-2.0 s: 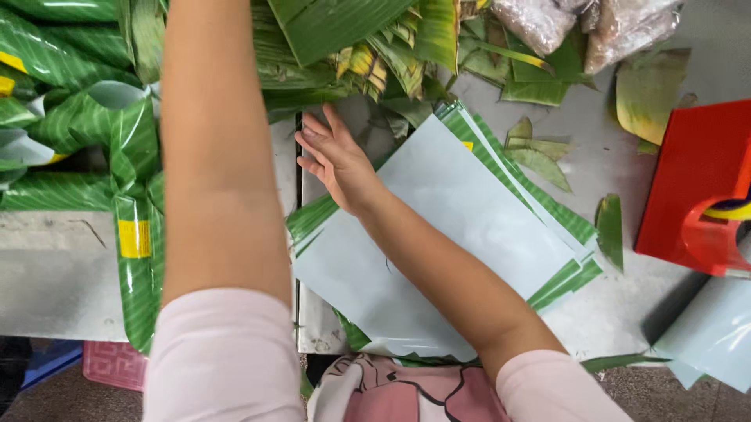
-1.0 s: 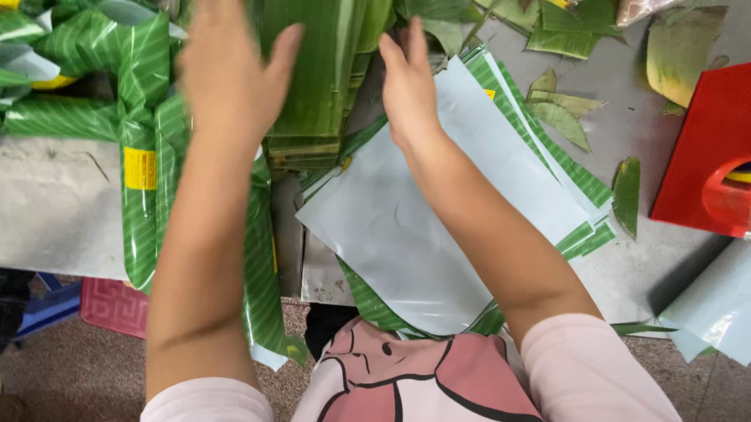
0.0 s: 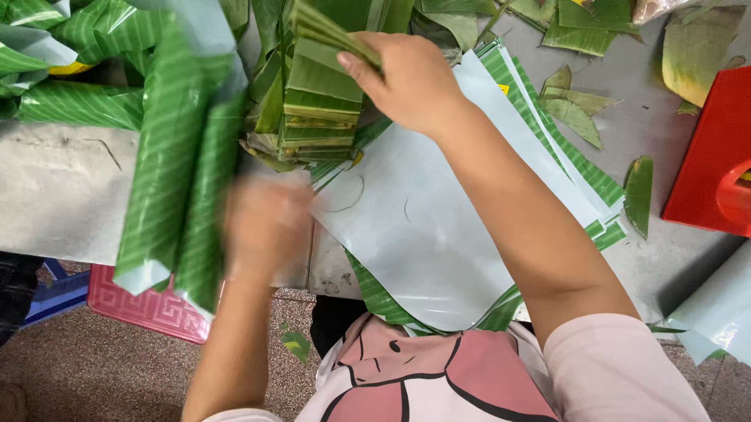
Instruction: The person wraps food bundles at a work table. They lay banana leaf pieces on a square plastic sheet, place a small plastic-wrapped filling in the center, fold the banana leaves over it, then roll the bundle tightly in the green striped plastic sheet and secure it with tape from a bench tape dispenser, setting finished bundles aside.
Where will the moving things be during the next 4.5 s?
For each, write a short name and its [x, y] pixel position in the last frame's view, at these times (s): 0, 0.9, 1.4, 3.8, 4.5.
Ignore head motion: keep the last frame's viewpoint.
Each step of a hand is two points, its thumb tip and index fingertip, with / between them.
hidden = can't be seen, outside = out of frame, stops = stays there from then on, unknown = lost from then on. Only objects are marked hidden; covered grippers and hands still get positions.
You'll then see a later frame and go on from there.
bunch of banana leaf strips: [334, 29] [349, 39] hidden [451, 241] [462, 190]
left hand: [302, 213]/[306, 199] [415, 313]/[393, 298] [409, 309]/[414, 303] [427, 312]/[441, 298] [448, 245]/[439, 206]
right hand: [344, 62]/[349, 50] [382, 19]/[365, 23] unknown

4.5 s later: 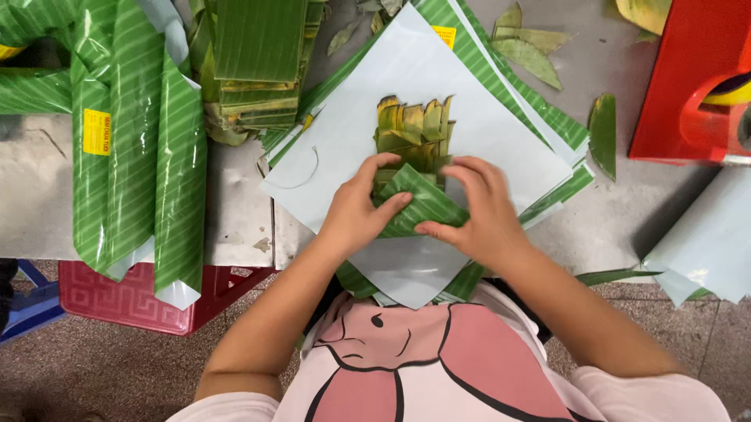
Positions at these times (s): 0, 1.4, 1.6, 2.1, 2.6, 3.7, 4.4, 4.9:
green striped plastic sheet: [413, 158] [412, 160] [412, 148] [416, 114] [484, 260] [446, 169] [449, 182] [389, 181]
bunch of banana leaf strips: [414, 141] [415, 119] [411, 109] hidden hidden hidden hidden hidden
left hand: [407, 200]/[395, 162] [405, 176]/[401, 139] [408, 173]/[403, 124] [396, 137]/[402, 77] [432, 222]/[445, 201] [430, 239]/[437, 190] [431, 265]/[426, 172] [386, 232]/[384, 181]
right hand: [425, 230]/[450, 173] [419, 208]/[431, 165] [418, 181]/[419, 135] [425, 126]/[430, 110] [458, 244]/[477, 242] [703, 195]/[701, 203] [439, 253]/[453, 256] [404, 247]/[430, 241]

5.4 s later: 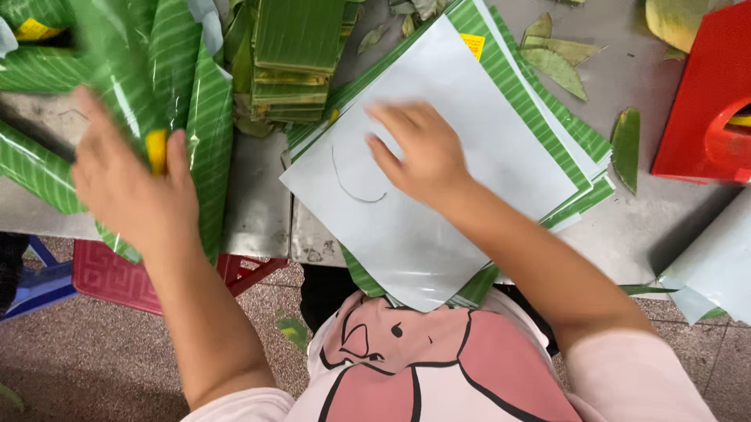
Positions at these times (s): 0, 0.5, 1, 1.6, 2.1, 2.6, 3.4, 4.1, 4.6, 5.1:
green striped plastic sheet: [131, 105] [177, 119] stops
green striped plastic sheet: [432, 164] [411, 158] [424, 168] [432, 172] [432, 172] [432, 172] [431, 153] stops
bunch of banana leaf strips: [298, 33] outside outside [424, 205] [425, 208] [428, 210] [427, 153] [422, 143] [426, 136] hidden
left hand: [191, 145]/[90, 103] [376, 291]/[395, 278] [395, 265]/[412, 250] [398, 278]/[418, 249] [402, 284]/[422, 261] [406, 285]/[422, 271] [430, 197]/[415, 171] [429, 219]/[422, 186] [425, 192]/[424, 163] [431, 160]/[431, 137]
right hand: [370, 135]/[370, 105] [318, 21]/outside [435, 7]/outside [446, 302]/[430, 270] outside [582, 44]/outside [443, 247]/[440, 212] [432, 233]/[444, 186] [432, 222]/[448, 180] [445, 211]/[456, 158]

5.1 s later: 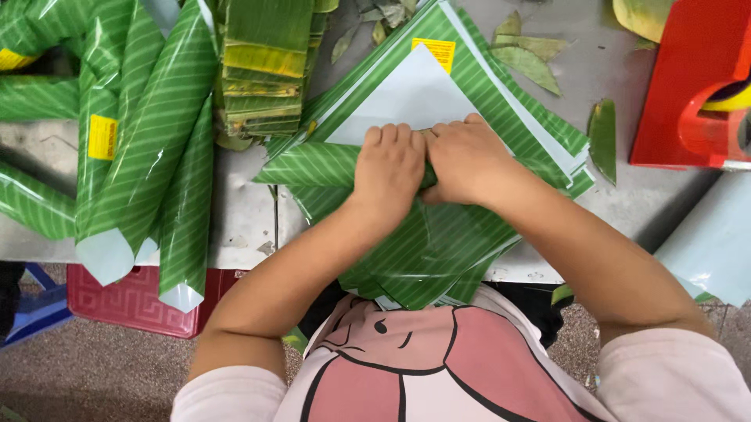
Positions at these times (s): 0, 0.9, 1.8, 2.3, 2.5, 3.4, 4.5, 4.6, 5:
green striped plastic sheet: [417, 152] [516, 290] [472, 180] [463, 186] [453, 183] [79, 124] [84, 145] stops
green striped plastic sheet: [425, 234] [425, 234] [425, 234] [425, 234] [425, 234] [425, 234] [425, 160] [426, 158] [426, 130]
left hand: [413, 160]/[411, 138] [446, 252]/[460, 200] [448, 247]/[450, 198] [446, 246]/[431, 179] [436, 256]/[420, 180] [110, 159]/[31, 130] [354, 259]/[350, 254] [345, 226]/[341, 208] [304, 187]/[284, 168]
right hand: [429, 210]/[436, 158] [511, 215]/[513, 238] [698, 209]/[699, 220] [484, 268]/[481, 269] [454, 230]/[463, 231] [423, 262]/[430, 240] [423, 250]/[427, 240] [418, 276]/[424, 237] [453, 198]/[455, 199]

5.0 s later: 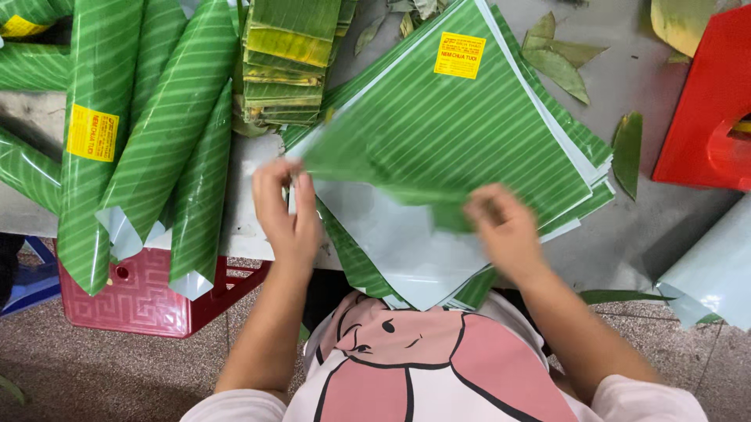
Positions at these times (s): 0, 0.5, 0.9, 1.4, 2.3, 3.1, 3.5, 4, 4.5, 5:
green striped plastic sheet: [446, 135] [584, 162] [438, 155] [436, 161] [436, 169] [435, 161] [441, 157] [441, 157] [441, 157] [444, 148]
bunch of banana leaf strips: hidden hidden [277, 15] [277, 15] outside outside [442, 199] [446, 200] [444, 198] [448, 161]
left hand: [318, 183]/[298, 162] [445, 246]/[465, 242] [354, 231]/[386, 216] [391, 259]/[412, 235] [402, 262]/[419, 250] [395, 251]/[415, 240] [395, 246]/[405, 217] [418, 272]/[447, 253] [418, 277]/[440, 256] [427, 252]/[440, 233]
right hand: [466, 205]/[468, 206] [565, 220]/[532, 181] [605, 157]/[670, 109] [292, 58]/outside outside [330, 14]/outside [460, 249]/[437, 229] [523, 98]/[527, 81] unknown

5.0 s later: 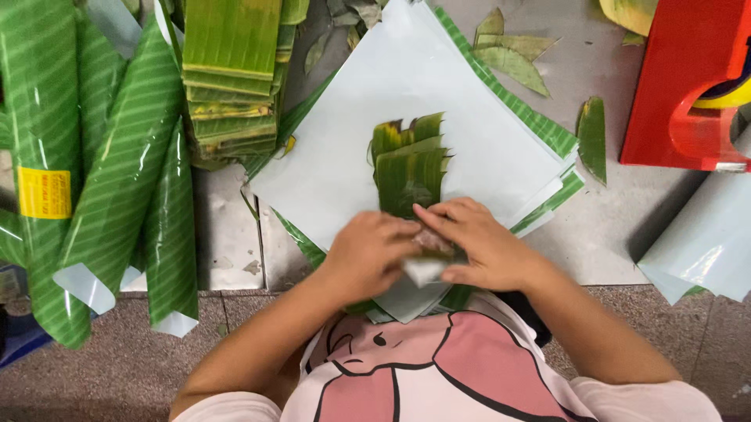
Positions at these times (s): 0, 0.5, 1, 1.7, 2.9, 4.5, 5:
green striped plastic sheet: [45, 170] [45, 170] [45, 170] [45, 170] [45, 170] [45, 170] [7, 123]
green striped plastic sheet: [411, 152] [405, 146] [402, 158] [409, 191] [508, 273] [429, 227] outside
bunch of banana leaf strips: [411, 170] [407, 152] [403, 145] [418, 166] hidden hidden hidden
left hand: [404, 261]/[413, 241] [405, 219]/[405, 177] [400, 214]/[398, 187] [400, 222]/[398, 194] [420, 255]/[437, 213] [403, 229]/[453, 257] [56, 163]/outside
right hand: [438, 258]/[425, 202] [419, 227]/[414, 189] [420, 234]/[429, 192] [426, 204]/[428, 182] [570, 205]/[555, 200] [437, 279]/[434, 251] [303, 128]/[298, 74]

